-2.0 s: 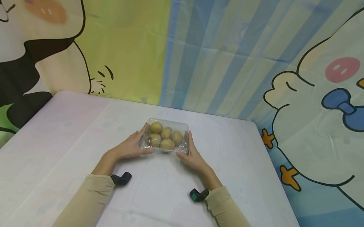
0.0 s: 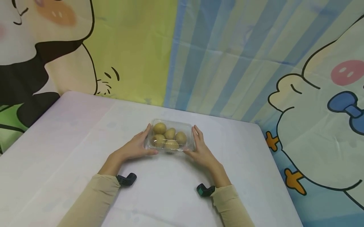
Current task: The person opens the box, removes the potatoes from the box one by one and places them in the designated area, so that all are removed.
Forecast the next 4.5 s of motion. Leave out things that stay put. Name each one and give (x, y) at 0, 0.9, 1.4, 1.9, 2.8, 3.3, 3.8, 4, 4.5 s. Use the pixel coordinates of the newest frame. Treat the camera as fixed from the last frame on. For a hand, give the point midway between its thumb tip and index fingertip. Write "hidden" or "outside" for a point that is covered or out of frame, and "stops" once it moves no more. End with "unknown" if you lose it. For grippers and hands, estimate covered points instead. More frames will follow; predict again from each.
clear plastic clamshell box: (170, 136) (170, 136) (170, 136) (171, 136) (170, 134) (171, 132) (171, 132) (171, 126) (171, 126)
right hand: (187, 138) (185, 139) (185, 139) (185, 136) (188, 128) (194, 121) (197, 120) (193, 123) (181, 135)

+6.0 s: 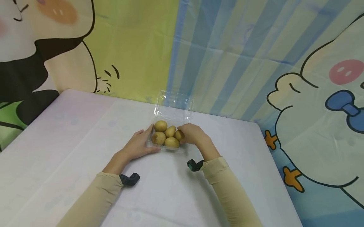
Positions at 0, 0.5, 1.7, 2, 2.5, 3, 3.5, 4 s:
round brownish potato: (180, 135) (179, 135) (182, 131) (182, 132) (183, 132) (189, 131) (195, 131) (205, 132)
right hand: (177, 137) (177, 136) (180, 131) (180, 132) (181, 133) (186, 132) (194, 132) (203, 133)

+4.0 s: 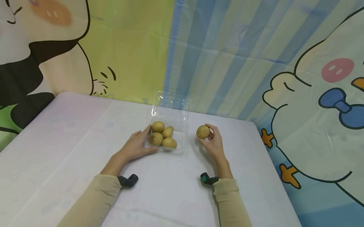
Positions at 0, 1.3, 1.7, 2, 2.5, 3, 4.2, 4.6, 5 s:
right hand: (201, 133) (202, 136) (202, 135) (203, 135) (204, 134) (205, 133) (182, 132) (171, 136) (166, 146)

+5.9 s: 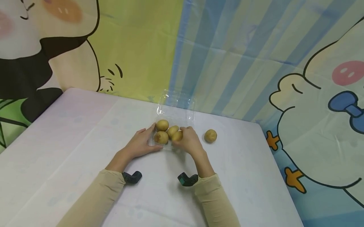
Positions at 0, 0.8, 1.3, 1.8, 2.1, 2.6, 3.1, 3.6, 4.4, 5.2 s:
oval yellow potato: (177, 136) (176, 131) (176, 132) (175, 132) (177, 130) (190, 127) (206, 124) (221, 124) (224, 129) (223, 134)
right hand: (174, 136) (175, 132) (173, 132) (173, 132) (176, 131) (188, 127) (205, 124) (220, 124) (223, 128) (222, 134)

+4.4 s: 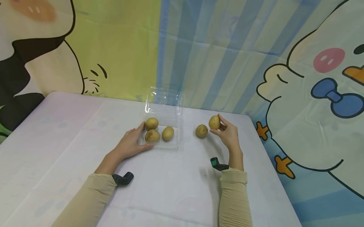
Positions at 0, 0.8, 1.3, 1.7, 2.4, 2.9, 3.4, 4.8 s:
oval yellow potato: (214, 123) (213, 128) (213, 130) stops
right hand: (213, 122) (212, 128) (212, 130) (212, 131) (211, 131) (212, 131) (214, 128) (167, 127)

